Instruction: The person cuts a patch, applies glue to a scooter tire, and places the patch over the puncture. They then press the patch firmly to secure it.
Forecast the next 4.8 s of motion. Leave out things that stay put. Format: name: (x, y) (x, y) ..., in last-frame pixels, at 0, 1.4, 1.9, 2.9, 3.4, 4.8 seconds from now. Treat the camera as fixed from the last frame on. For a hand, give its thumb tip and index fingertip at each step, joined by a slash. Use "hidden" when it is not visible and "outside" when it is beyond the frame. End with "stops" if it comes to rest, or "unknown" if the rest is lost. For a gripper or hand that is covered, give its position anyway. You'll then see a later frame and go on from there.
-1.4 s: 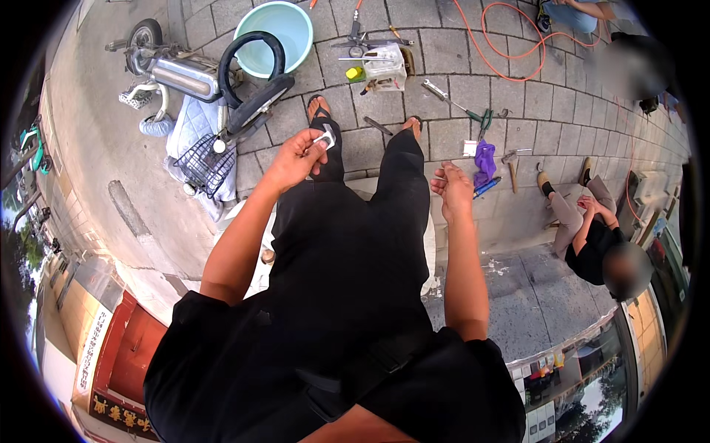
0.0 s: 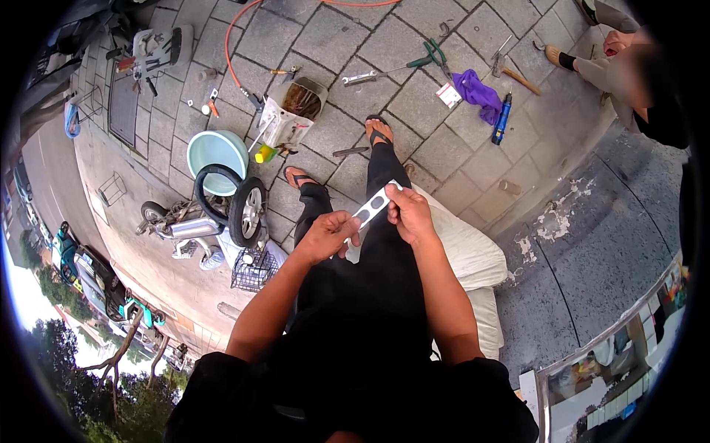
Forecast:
foil strip of tire patches: (374, 206) (304, 227) (226, 267) (192, 119) hidden (235, 93)
large metal scissors: hidden hidden hidden hidden (192, 45) (186, 73)
left hand: (357, 219)/(355, 230) (304, 262)/(305, 251) (232, 287)/(236, 281) (192, 126)/(201, 129) (232, 90)/(240, 81) (233, 104)/(241, 99)
right hand: (384, 186)/(387, 199) (301, 197)/(312, 203) (227, 271)/(236, 270) (220, 72)/(228, 62) (194, 38)/(190, 31) (190, 77)/(190, 73)

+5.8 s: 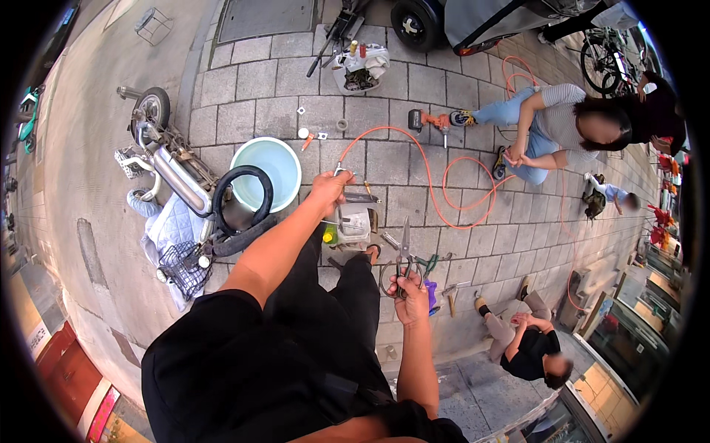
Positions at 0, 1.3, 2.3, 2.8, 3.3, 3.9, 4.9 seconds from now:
foil strip of tire patches: (338, 172) (368, 325) (273, 387) (284, 384) (283, 383) (283, 389) (276, 384)
large metal scissors: (404, 261) (383, 348) (308, 393) (314, 395) (320, 393) (317, 397) (312, 399)
left hand: (352, 170)/(350, 174) (362, 335)/(368, 330) (267, 395)/(275, 387) (277, 391)/(284, 384) (277, 393)/(283, 382) (282, 398)/(286, 386) (277, 394)/(284, 381)
right hand: (400, 279)/(401, 272) (365, 362)/(363, 348) (294, 417)/(303, 382) (298, 415)/(314, 390) (307, 414)/(316, 387) (303, 419)/(316, 390) (303, 422)/(308, 391)

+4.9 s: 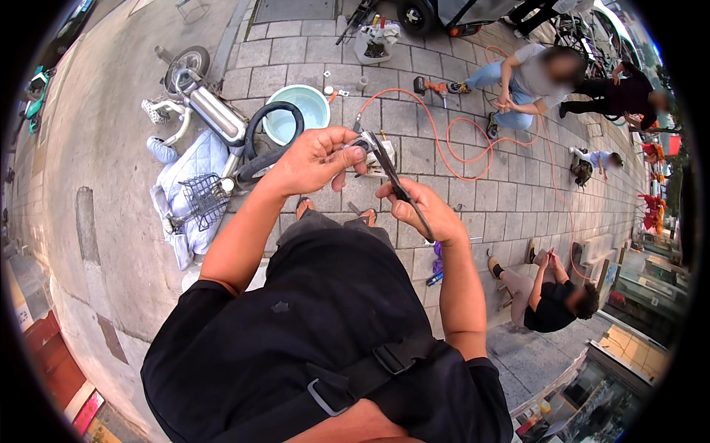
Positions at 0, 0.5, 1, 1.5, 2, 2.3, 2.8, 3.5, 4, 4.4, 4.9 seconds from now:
left hand: (363, 153)/(366, 152) (362, 155)/(366, 152) (357, 149)/(361, 147) (361, 143)/(361, 140) (360, 148)/(363, 144) (359, 153)/(366, 147) (359, 153)/(369, 142) (352, 142)/(358, 143) stops
right hand: (390, 208)/(382, 198) (388, 205)/(388, 204) (392, 203)/(389, 194) (386, 199)/(382, 191) (390, 195)/(391, 199) (402, 201)/(383, 194) (404, 197)/(387, 195) (396, 189)/(384, 184) (386, 199)/(380, 193) stops

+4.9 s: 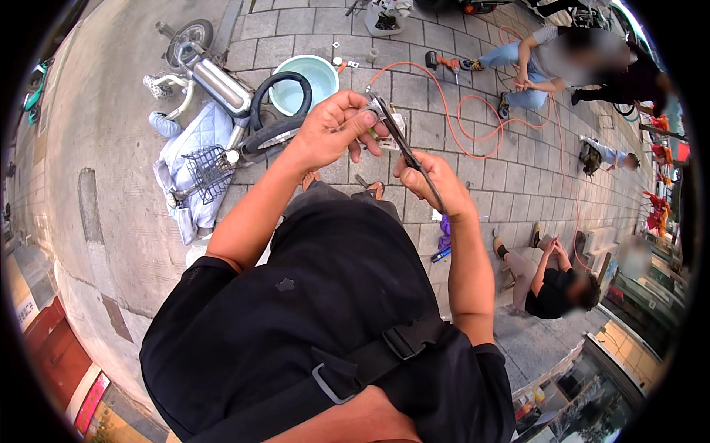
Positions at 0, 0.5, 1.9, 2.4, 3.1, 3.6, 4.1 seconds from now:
foil strip of tire patches: (375, 107) (313, 130) (240, 68) (270, 11) outside outside outside
large metal scissors: (407, 153) (412, 208) (411, 89) (382, 39) (369, 4) outside (334, 1)
left hand: (370, 114)/(370, 110) (304, 126)/(309, 126) (238, 54)/(240, 61) (265, 2)/(267, 7) outside outside outside
right hand: (398, 175)/(398, 179) (407, 221)/(420, 224) (402, 91)/(407, 96) (382, 45)/(390, 54) (366, 7)/(367, 13) outside outside/(331, 2)

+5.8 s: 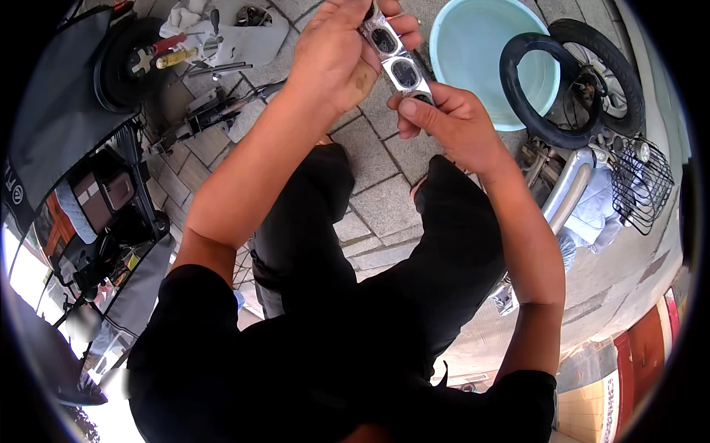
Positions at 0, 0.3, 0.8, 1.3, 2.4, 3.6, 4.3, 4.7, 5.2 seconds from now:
foil strip of tire patches: (393, 55) outside (366, 8) (374, 17) (378, 30) hidden hidden hidden hidden
small square foil-backed patch: (355, 64) (355, 64) (355, 64) (355, 64) (355, 64) (355, 64) (355, 64) (356, 59) (319, 3)
single trimmed tire patch: hidden hidden (401, 32) (422, 15) (404, 34) (427, 52) (407, 84) (410, 82) (414, 84)
left hand: (357, 3)/(377, 12) outside (383, 18)/outside (374, 38)/(378, 29) (380, 27)/(385, 28) (353, 4)/outside (356, 66)/(354, 58) (354, 66)/(350, 56) outside
right hand: (399, 121)/(388, 109) (420, 24)/(415, 30) (395, 38)/(400, 46) (422, 10)/(410, 3) (389, 36)/(384, 28) (426, 55)/(419, 51) (397, 87)/(398, 89) (398, 85)/(400, 88) (402, 88)/(403, 91)

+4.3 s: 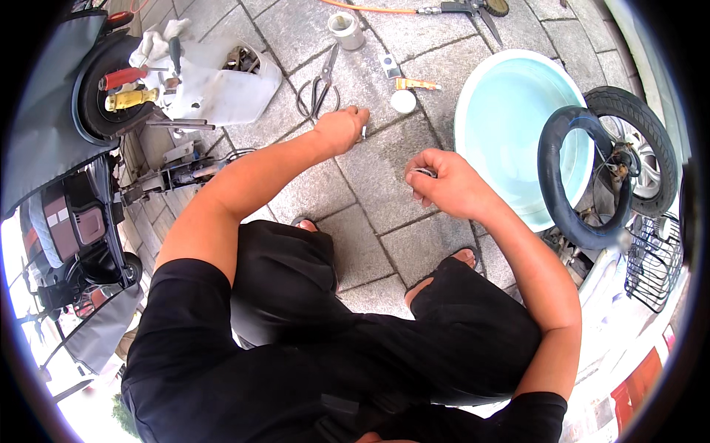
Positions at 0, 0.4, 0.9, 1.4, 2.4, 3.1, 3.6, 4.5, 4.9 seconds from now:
small translucent plastic jar: (346, 30) (346, 30) (346, 30) (346, 30) (346, 30) (347, 33) (361, 61) (364, 124) (362, 127)
round white jar lid: (403, 102) (403, 102) (403, 102) (403, 102) (403, 102) (403, 97) (387, 65) (386, 140) (389, 140)
small square foil-backed patch: (363, 132) (361, 130) (321, 43) hidden hidden hidden hidden hidden hidden
short rectangular foil patch piece: (389, 65) (389, 65) (389, 65) (386, 62) (332, 32) hidden hidden hidden hidden
single trimmed tire patch: (424, 173) (428, 170) (432, 173) (427, 183) (403, 172) hidden hidden hidden hidden
left hand: (359, 138)/(358, 127) (357, 137)/(353, 123) (349, 42)/(341, 36) (391, 72)/(381, 59) (343, 31)/(337, 28) (363, 47)/(333, 22) (361, 81)/(359, 46) (364, 145)/(391, 111) (357, 144)/(379, 113)
right hand: (411, 177)/(411, 178) (413, 174)/(414, 177) (416, 178)/(417, 181) (418, 190)/(412, 189) (397, 178)/(390, 177) (388, 103)/(422, 100) (375, 77)/(407, 71) (396, 160)/(386, 123) (375, 143)/(411, 145)

